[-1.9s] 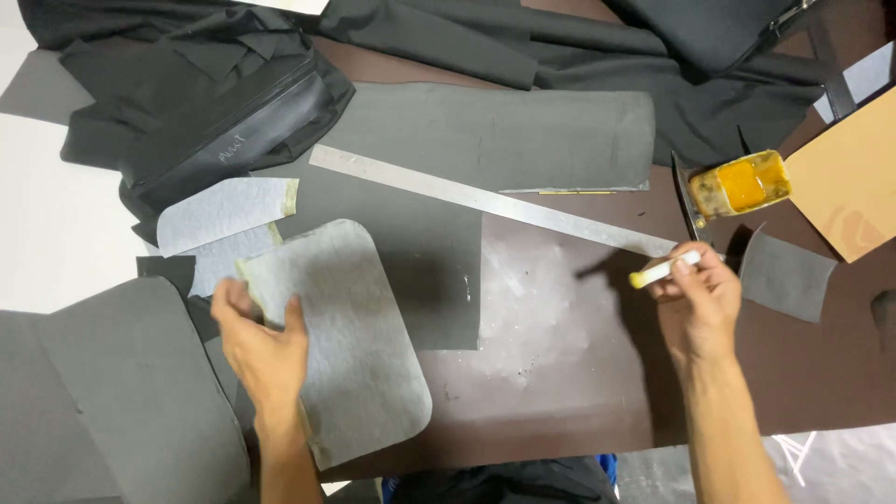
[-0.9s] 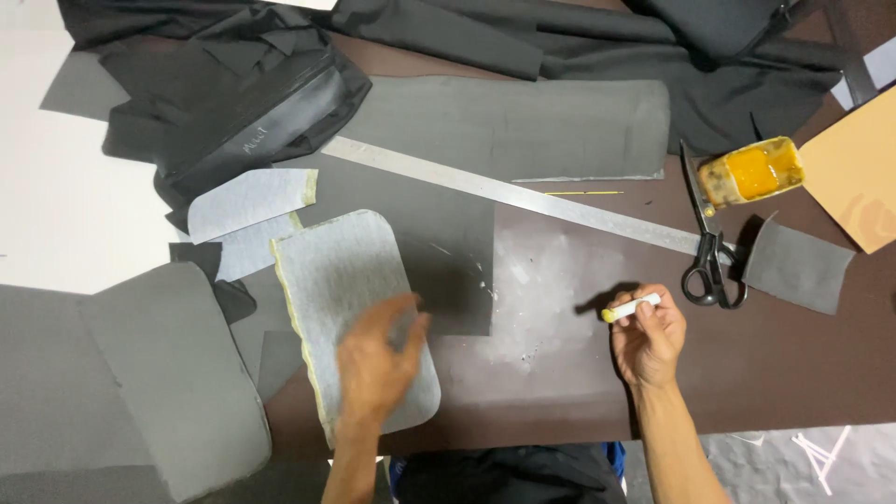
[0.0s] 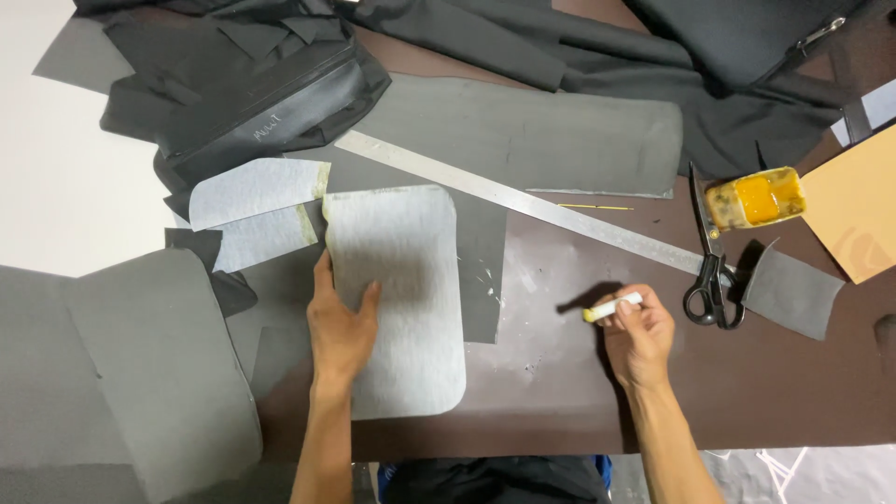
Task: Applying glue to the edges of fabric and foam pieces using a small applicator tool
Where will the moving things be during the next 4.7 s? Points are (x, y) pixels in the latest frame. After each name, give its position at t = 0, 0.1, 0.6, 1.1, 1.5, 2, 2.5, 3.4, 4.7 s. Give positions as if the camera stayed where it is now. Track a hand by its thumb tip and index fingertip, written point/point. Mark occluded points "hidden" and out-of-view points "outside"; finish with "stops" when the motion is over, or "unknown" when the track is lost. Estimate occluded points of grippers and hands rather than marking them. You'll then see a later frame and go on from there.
light gray rounded fabric panel: (398, 300) (391, 285) stops
small white glue applicator: (612, 307) (575, 280) (461, 182) (452, 180) (455, 185) (460, 206) (454, 208) (446, 197) (453, 256)
left hand: (379, 288)/(335, 250) (379, 275)/(325, 232) (394, 278)/(352, 240) stops
right hand: (619, 302)/(619, 295) (579, 275)/(583, 266) (460, 179)/(464, 173) (448, 178)/(455, 174) (453, 183)/(459, 181) (463, 203)/(465, 198) (453, 210)/(457, 201) (445, 199)/(450, 190) (448, 263)/(453, 253)

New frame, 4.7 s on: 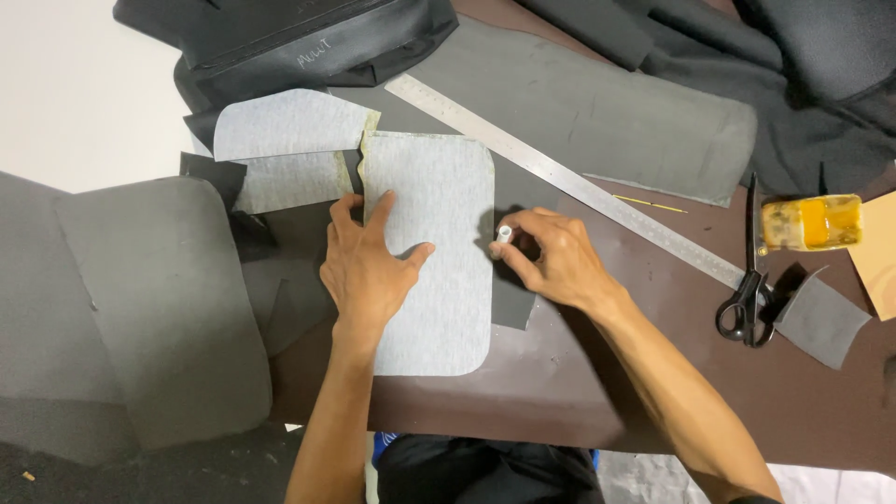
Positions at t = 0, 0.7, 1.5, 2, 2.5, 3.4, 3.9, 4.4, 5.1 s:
light gray rounded fabric panel: (430, 255) (440, 264) (430, 192) (417, 196) stops
small white glue applicator: (501, 239) (870, 238) (862, 253) (529, 196) (498, 185) (504, 193) (494, 203) (497, 221) (503, 247)
left hand: (429, 250)/(388, 200) (399, 239)/(416, 218) (433, 227)/(438, 208) (441, 257)/(440, 222) stops
right hand: (495, 246)/(502, 236) (874, 229)/outside (868, 247)/(880, 251) (528, 193)/(534, 182) (497, 186)/(506, 176) (501, 196)/(508, 187) (492, 207)/(499, 195) (494, 228)/(500, 215) (498, 256)/(500, 240)

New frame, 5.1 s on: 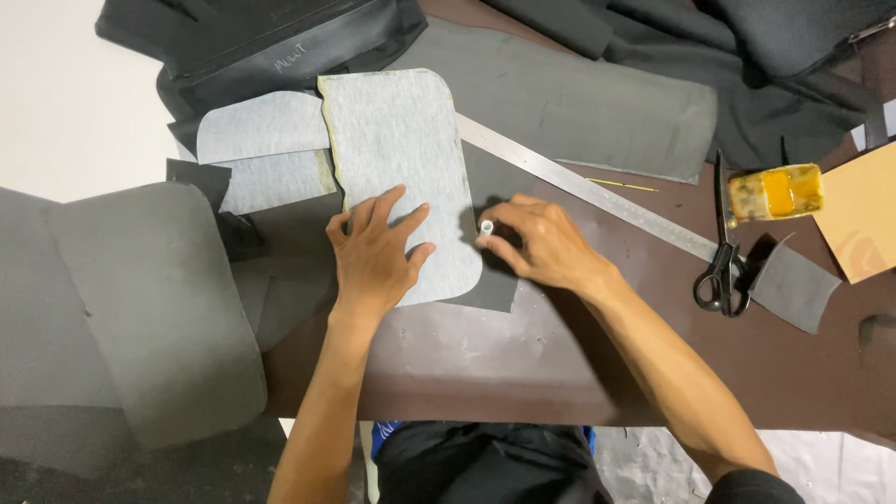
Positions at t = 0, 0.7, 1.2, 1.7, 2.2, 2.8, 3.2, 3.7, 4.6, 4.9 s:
light gray rounded fabric panel: (400, 188) (399, 188) (399, 187) (399, 187) (400, 188) (398, 191) (390, 192) (401, 222) (394, 198) (392, 198)
small white glue applicator: (484, 231) (492, 235) (489, 245) (495, 234) (514, 273) (804, 185) (825, 201) (773, 225) (510, 188) (516, 210)
left hand: (428, 246)/(422, 213) (428, 246)/(422, 211) (428, 245)/(422, 210) (428, 246)/(423, 211) (426, 250)/(419, 211) (383, 220)/(332, 188) (379, 223)/(327, 177) (404, 247)/(378, 208) (418, 242)/(375, 199) (420, 243)/(375, 199)
right hand: (480, 240)/(481, 225) (488, 244)/(489, 231) (485, 253)/(488, 238) (490, 243)/(492, 228) (506, 277)/(510, 260) (797, 183)/(812, 181) (826, 200)/(839, 200) (780, 219)/(790, 223) (506, 194)/(509, 182) (513, 217)/(519, 206)

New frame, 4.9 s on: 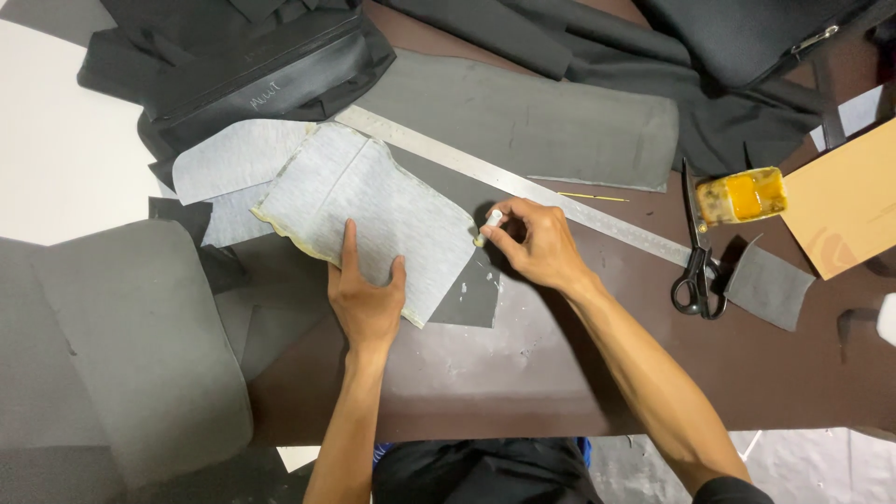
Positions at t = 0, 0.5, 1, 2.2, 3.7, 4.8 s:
small white glue applicator: (489, 227) (484, 222) (488, 229) (784, 182) (501, 239) (473, 278)
left hand: (399, 263)/(351, 223) (399, 262)/(350, 222) (398, 263)/(349, 224) (401, 283)/(385, 251) (410, 274)/(395, 249) (413, 274)/(395, 246)
right hand: (486, 234)/(491, 222) (480, 230)/(485, 219) (485, 232)/(492, 224) (779, 174)/(788, 180) (502, 238)/(510, 233) (467, 279)/(478, 275)

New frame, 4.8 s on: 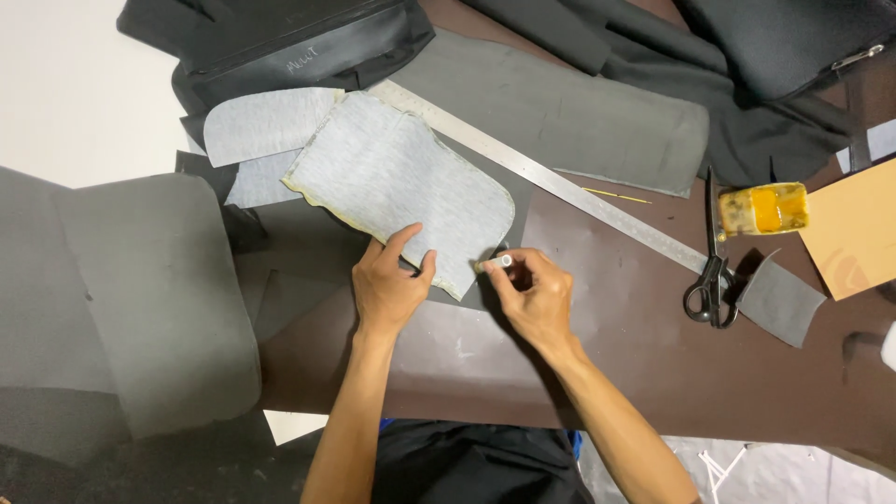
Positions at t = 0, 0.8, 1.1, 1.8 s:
small white glue applicator: (494, 263) (528, 262) (549, 208) (502, 244)
right hand: (488, 264)/(500, 260) (529, 258)/(535, 260) (547, 210)/(557, 204) (497, 246)/(508, 241)

